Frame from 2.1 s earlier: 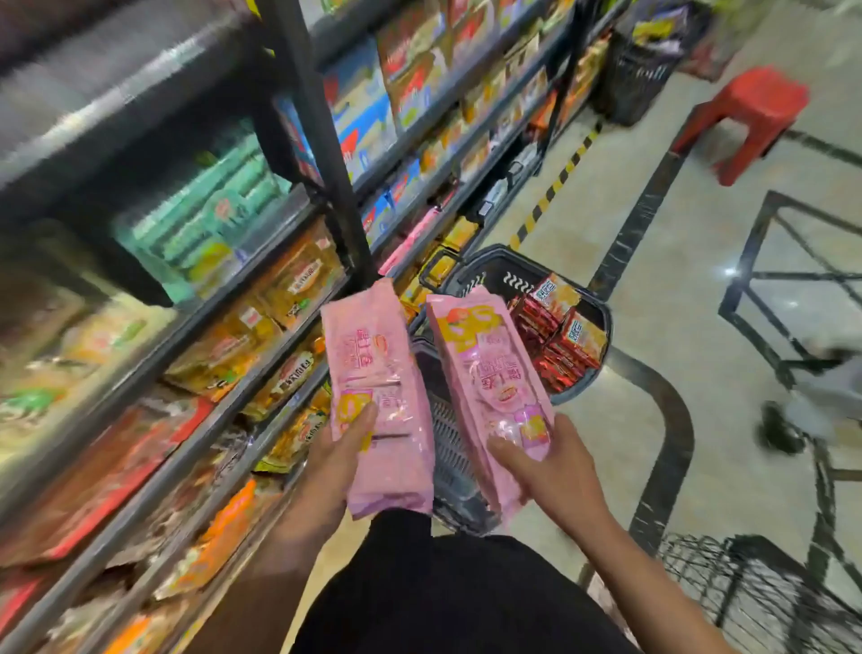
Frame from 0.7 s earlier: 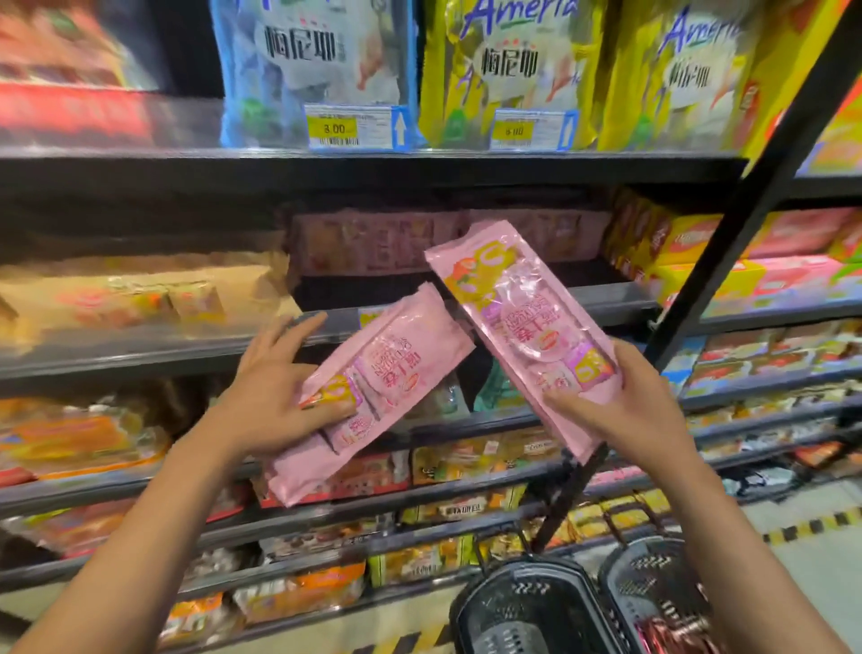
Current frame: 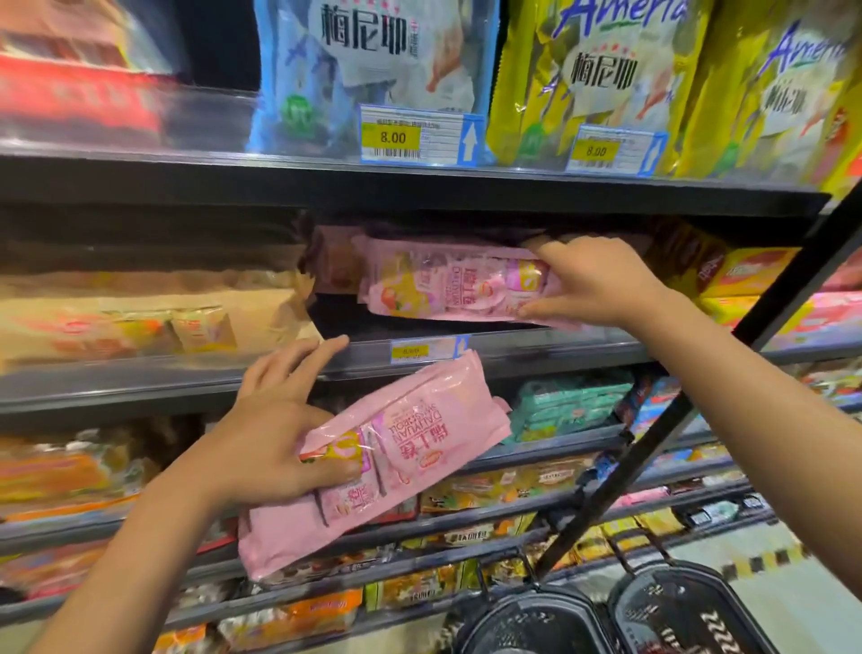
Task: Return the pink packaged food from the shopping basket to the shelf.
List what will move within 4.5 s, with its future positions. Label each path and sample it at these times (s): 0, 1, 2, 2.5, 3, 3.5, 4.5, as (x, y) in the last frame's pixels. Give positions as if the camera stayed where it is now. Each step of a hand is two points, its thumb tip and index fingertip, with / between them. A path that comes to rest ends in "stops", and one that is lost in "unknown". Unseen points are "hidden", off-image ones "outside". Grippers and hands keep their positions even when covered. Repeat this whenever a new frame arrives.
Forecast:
pink Swiss roll package: (465, 283) (400, 290) (406, 289) stops
pink Swiss roll package: (377, 461) (394, 461) (382, 473) (450, 409) (546, 359) (608, 327) (590, 289)
left hand: (363, 465)/(330, 458) (381, 470)/(348, 467) (381, 477)/(337, 479) (429, 440)/(427, 416) (549, 396)/(522, 362) (503, 353)/(463, 316) (489, 367)/(446, 338)
right hand: (517, 313)/(533, 255) (461, 302)/(472, 275) (471, 298)/(496, 298) (557, 399)/(561, 379) (551, 400)/(564, 378) (638, 339)/(663, 312) (641, 298)/(641, 249)

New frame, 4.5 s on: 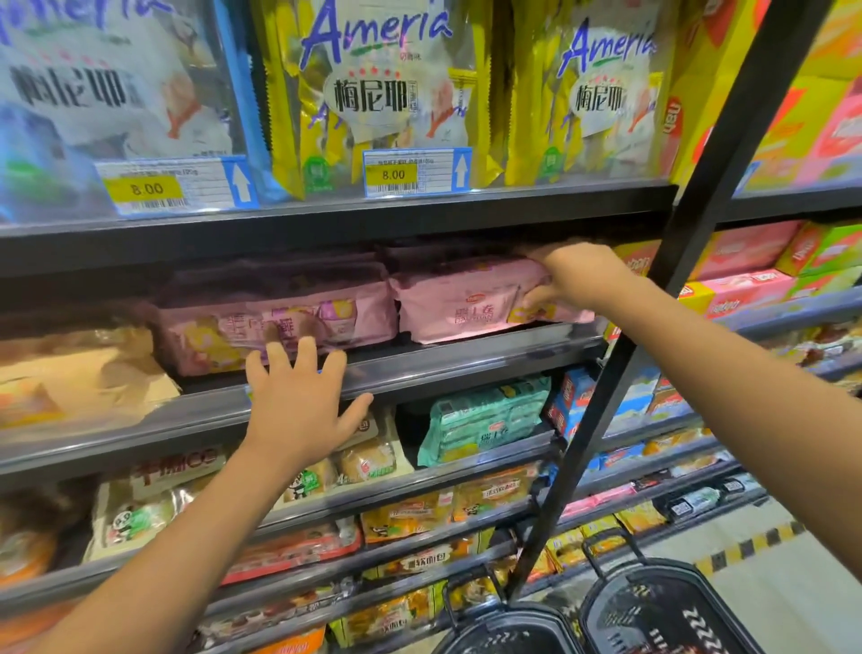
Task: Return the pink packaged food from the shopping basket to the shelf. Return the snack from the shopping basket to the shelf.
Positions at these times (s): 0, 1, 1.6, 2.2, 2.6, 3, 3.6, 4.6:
left hand: (363, 398)/(325, 370) (363, 400)/(325, 380) (369, 370)/(335, 341) (396, 405)/(378, 367) (437, 507)/(439, 453) outside/(489, 636) outside outside
right hand: (518, 307)/(519, 256) (488, 307)/(496, 281) (474, 307)/(480, 319) (441, 384)/(468, 352) (459, 525)/(503, 495) outside outside outside

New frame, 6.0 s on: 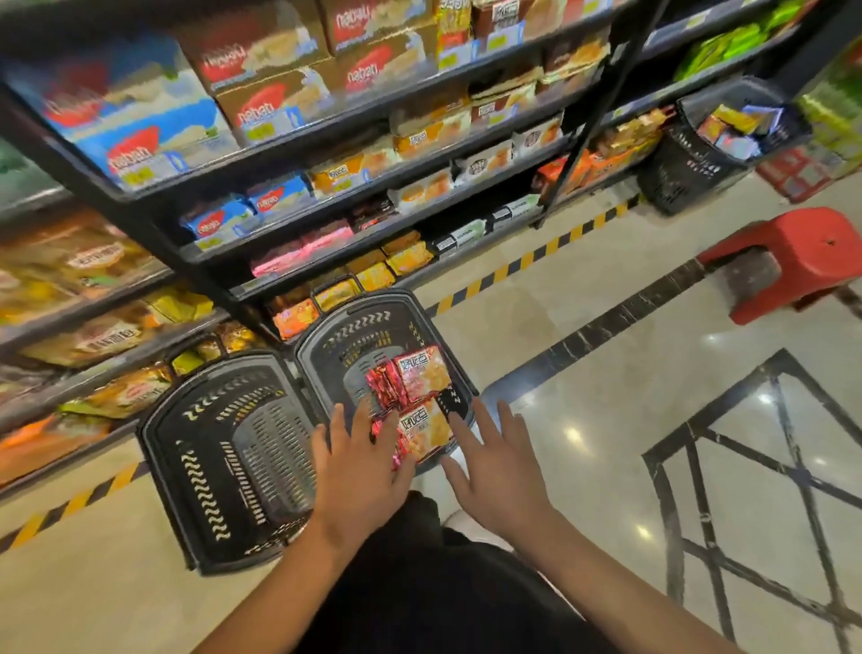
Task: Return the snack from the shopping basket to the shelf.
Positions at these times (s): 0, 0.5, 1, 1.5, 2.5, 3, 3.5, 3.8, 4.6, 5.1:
orange-red biscuit packet: (423, 427) (423, 427) (423, 427) (420, 425) (398, 426) (388, 388) (429, 256) (515, 156) outside outside
dark red biscuit packet: (422, 372) (422, 372) (422, 372) (415, 368) (442, 356) (471, 310) (513, 201) (585, 122) outside outside
left hand: (409, 456)/(387, 422) (401, 398)/(374, 382) (425, 424)/(395, 425) (416, 425)/(388, 435) (389, 426)/(381, 429) (368, 389)/(366, 388) (405, 260)/(397, 261) (482, 161)/(474, 162) outside outside
right hand: (445, 451)/(458, 420) (450, 379)/(465, 351) (448, 371)/(450, 360) (418, 375)/(435, 365) (444, 359)/(446, 351) (483, 312)/(482, 307) (530, 204)/(533, 209) (604, 125)/(601, 128) outside outside

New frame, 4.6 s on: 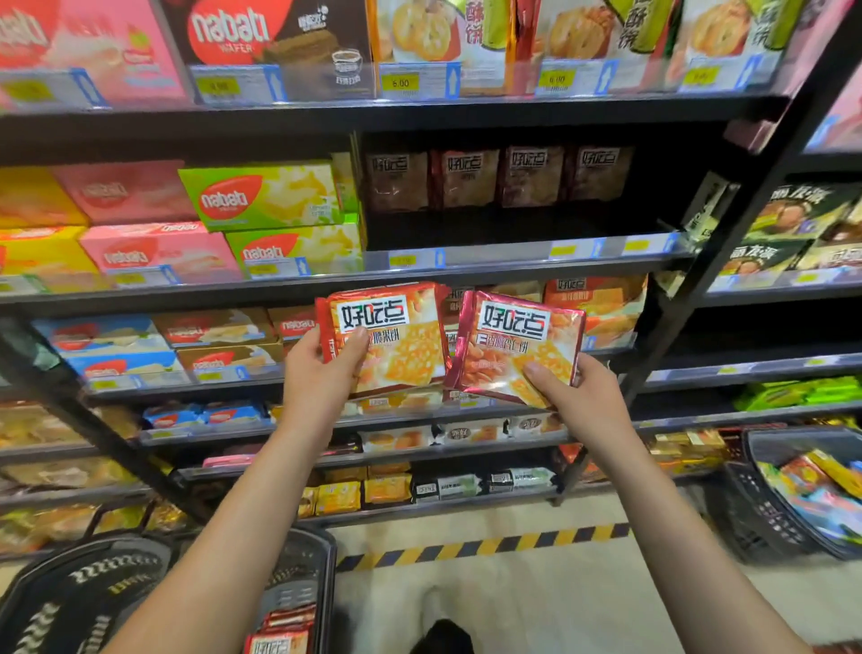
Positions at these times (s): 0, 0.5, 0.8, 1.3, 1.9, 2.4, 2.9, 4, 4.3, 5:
orange-red biscuit packet: (385, 337) (400, 217) (412, 201) (412, 203) (410, 191) (401, 189) stops
dark red biscuit packet: (519, 349) (529, 220) (524, 195) (524, 205) (522, 206) (522, 206) (520, 207) (474, 193) (471, 193) (469, 184)
left hand: (363, 328)/(360, 325) (388, 208)/(375, 204) (404, 190)/(388, 191) (412, 202)/(384, 205) (418, 209)/(396, 211) (437, 227)/(409, 215) (444, 226)/(423, 215) (454, 252)/(426, 254) stops
right hand: (527, 364)/(536, 362) (531, 234)/(542, 229) (528, 203)/(542, 200) (533, 211)/(543, 204) (532, 211)/(542, 203) (530, 208)/(541, 205) (527, 209)/(537, 206) (484, 198)/(509, 189) (474, 196)/(492, 183) (450, 228)/(456, 223)

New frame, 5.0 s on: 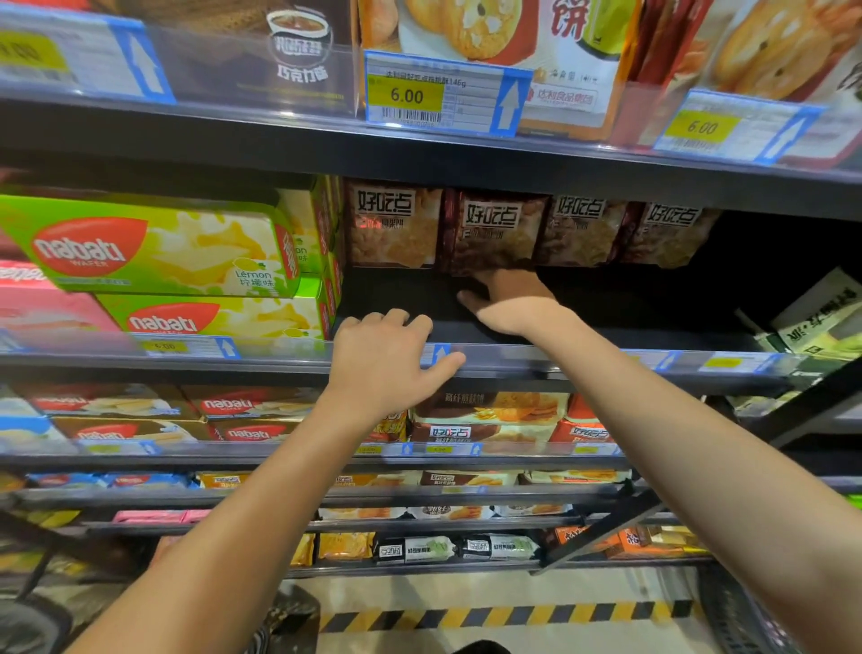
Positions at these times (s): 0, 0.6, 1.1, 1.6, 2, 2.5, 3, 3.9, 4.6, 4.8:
left hand: (458, 354)/(417, 337) (450, 414)/(412, 358) outside outside outside outside outside outside outside outside
right hand: (460, 293)/(469, 282) (524, 379)/(528, 331) outside/(355, 634) outside outside outside outside outside outside outside/(279, 607)

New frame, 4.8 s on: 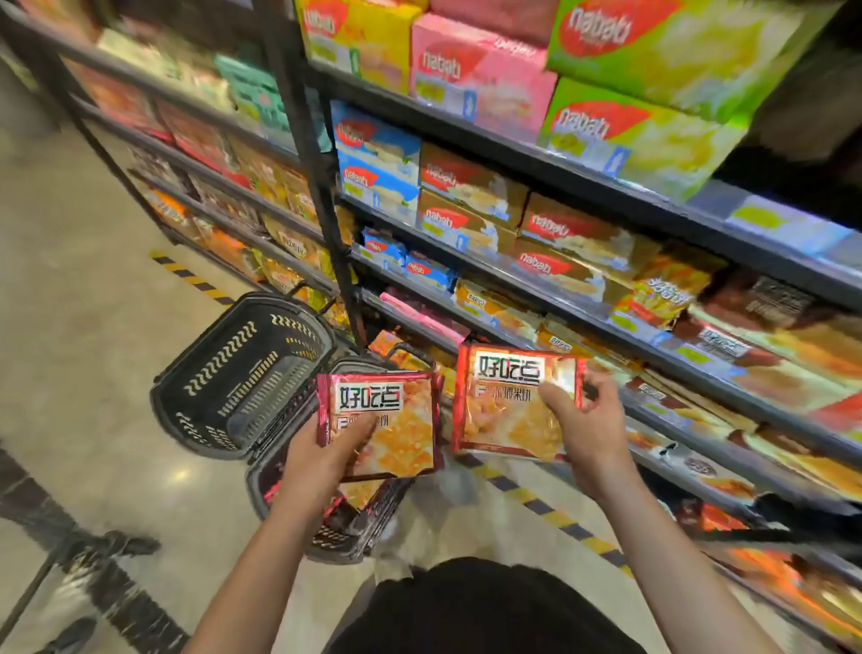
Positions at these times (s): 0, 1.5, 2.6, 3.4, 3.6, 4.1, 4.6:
orange-red biscuit packet: (519, 402) outside outside outside outside outside outside
dark red biscuit packet: (380, 425) outside outside outside outside outside outside
left hand: (374, 418)/(367, 413) outside outside/(847, 289) outside/(841, 298) outside/(837, 299) outside/(833, 301) outside/(820, 305)
right hand: (537, 385)/(564, 374) outside outside outside outside outside outside/(860, 200)

